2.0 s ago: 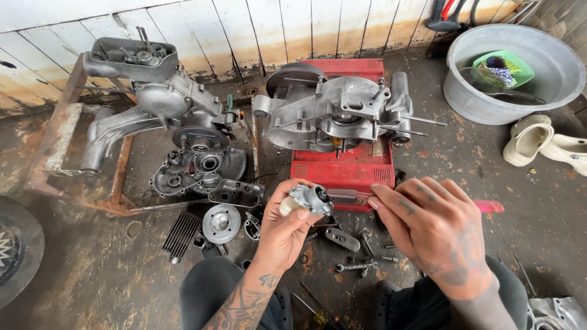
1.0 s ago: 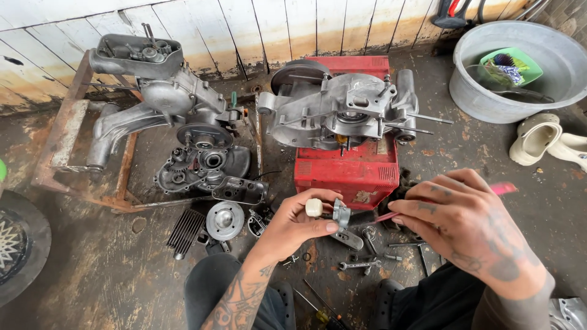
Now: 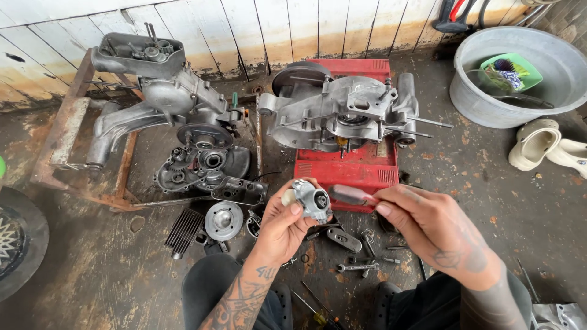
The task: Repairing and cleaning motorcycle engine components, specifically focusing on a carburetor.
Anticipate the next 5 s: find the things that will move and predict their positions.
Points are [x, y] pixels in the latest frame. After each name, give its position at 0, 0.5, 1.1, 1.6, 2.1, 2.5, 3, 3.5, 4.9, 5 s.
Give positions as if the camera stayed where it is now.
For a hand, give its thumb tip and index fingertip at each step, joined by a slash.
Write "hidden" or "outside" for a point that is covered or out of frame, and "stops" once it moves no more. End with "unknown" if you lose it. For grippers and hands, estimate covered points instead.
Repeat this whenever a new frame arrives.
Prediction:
metal carburetor part with white float: [311, 200] [315, 201] [315, 207] [315, 208] [316, 211] [312, 212] [315, 211] [318, 217] [320, 223] [318, 222]
red toothbrush: [390, 204] [403, 192] [404, 193] [409, 186] [396, 199] [404, 185] [396, 196] [393, 196] [409, 197] [408, 198]
left hand: [301, 205]/[314, 182] [304, 201]/[320, 186] [299, 204]/[322, 190] [300, 206]/[321, 191] [303, 212]/[322, 193] [296, 206]/[324, 183] [299, 205]/[327, 183] [300, 210]/[333, 186] stops
right hand: [382, 211]/[376, 203] [384, 203]/[377, 186] [388, 206]/[380, 185] [395, 192]/[390, 176] [381, 213]/[371, 191] [393, 193]/[391, 181] [387, 204]/[380, 187] [383, 205]/[377, 187] [408, 206]/[399, 190] [409, 207]/[400, 190]

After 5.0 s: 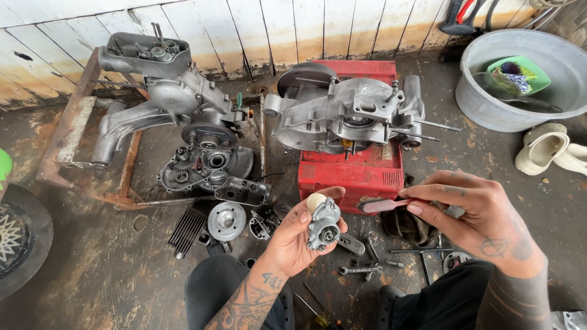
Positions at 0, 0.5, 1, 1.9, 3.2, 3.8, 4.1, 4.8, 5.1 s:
metal carburetor part with white float: [323, 224] [324, 223] [326, 222] [332, 222] [329, 202] [331, 205] [335, 209] [343, 212] [346, 212]
red toothbrush: [415, 202] [413, 204] [407, 206] [402, 207] [415, 203] [412, 195] [389, 187] [380, 188] [381, 190]
left hand: [310, 213]/[342, 189] [311, 211]/[343, 188] [314, 211]/[345, 187] [325, 216]/[341, 188] [324, 204]/[326, 181] [317, 203]/[327, 183] [329, 217]/[330, 190] [346, 223]/[339, 199] [351, 219]/[342, 196]
right hand: [416, 211]/[407, 193] [413, 212]/[406, 194] [404, 215]/[398, 197] [388, 220]/[382, 199] [386, 212]/[385, 206] [404, 200]/[398, 191] [375, 203]/[371, 197] [356, 204]/[351, 202] [352, 202]/[350, 198]

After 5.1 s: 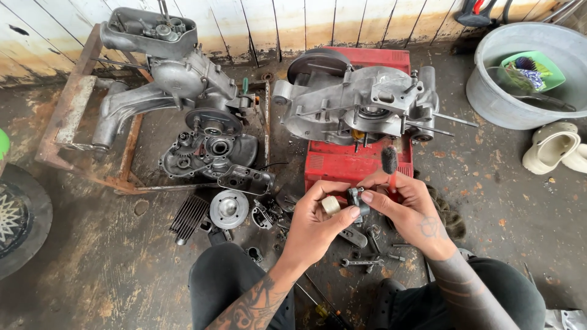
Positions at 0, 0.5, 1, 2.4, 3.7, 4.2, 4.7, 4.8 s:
right hand: [360, 194]/[358, 190] [370, 190]/[366, 191] [370, 193]/[369, 188] [372, 194]/[372, 193] [364, 195]/[363, 191] [365, 197]/[367, 191] stops

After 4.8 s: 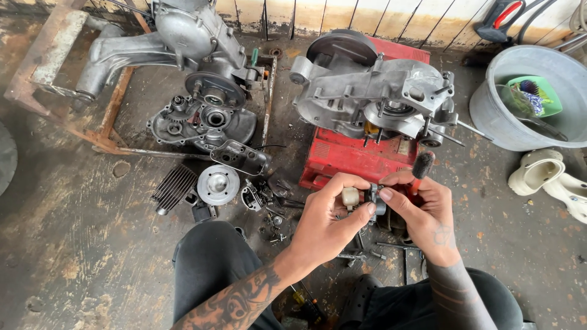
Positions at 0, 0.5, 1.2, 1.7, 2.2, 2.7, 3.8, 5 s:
red toothbrush: [415, 184] [416, 184] [416, 185] [413, 188] [412, 189] [418, 189] [414, 191] [410, 195]

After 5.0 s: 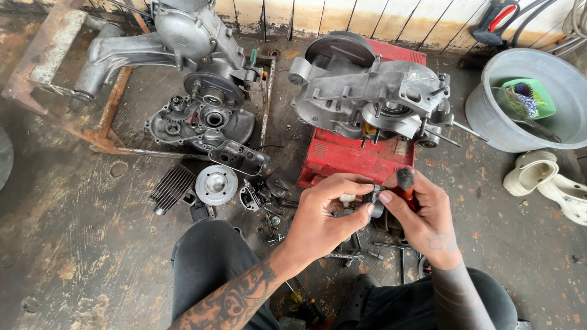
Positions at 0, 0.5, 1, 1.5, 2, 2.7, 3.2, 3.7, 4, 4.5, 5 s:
red toothbrush: [408, 193] [403, 185] [410, 195] [410, 200] [417, 200] [417, 203] [417, 205] [418, 207] [417, 206] [412, 198] [410, 194]
left hand: [372, 208]/[372, 186] [373, 211]/[373, 189] [372, 211]/[374, 188] [372, 212]/[373, 187] [374, 214]/[376, 189] [375, 218]/[377, 194] [378, 220]/[383, 196] [378, 217]/[382, 195] [379, 220]/[383, 197] [377, 217]/[381, 196] [374, 216]/[378, 194]
right hand: [379, 192]/[380, 195] [390, 187]/[383, 203] [386, 193]/[383, 202] [380, 198]/[379, 195] [387, 197]/[386, 194] [384, 201]/[386, 200] [392, 197]/[387, 208] [388, 203]/[388, 204] [388, 206]/[391, 203] [390, 199]/[387, 213] [390, 202]/[387, 203]

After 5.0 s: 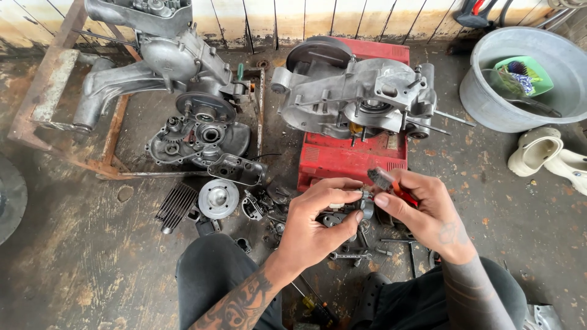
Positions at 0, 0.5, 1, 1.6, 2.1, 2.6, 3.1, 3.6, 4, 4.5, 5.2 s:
metal carburetor part with white float: [364, 204] [363, 203] [364, 204] [365, 204] [358, 200] [356, 193] [360, 180] [361, 179] [336, 180] [297, 198] [295, 221]
red toothbrush: [395, 188] [394, 191] [394, 188] [396, 187] [393, 185] [379, 188] [388, 171] [386, 171] [364, 172] [324, 189] [321, 211]
left hand: [361, 214]/[361, 192] [360, 213]/[361, 191] [362, 214]/[363, 191] [362, 214]/[363, 191] [364, 214]/[353, 182] [363, 207]/[340, 170] [363, 208]/[340, 157] [330, 174]/[311, 130] [211, 137]/[207, 128] [141, 218]/[137, 203] [250, 262]/[223, 251]
right hand: [376, 198]/[374, 199] [367, 203]/[374, 201] [367, 205]/[374, 201] [372, 204]/[377, 204] [373, 205]/[374, 190] [366, 208]/[354, 181] [376, 182]/[364, 167] [378, 172]/[368, 164] [348, 184]/[343, 171] [306, 205]/[305, 188] [306, 229]/[304, 213]

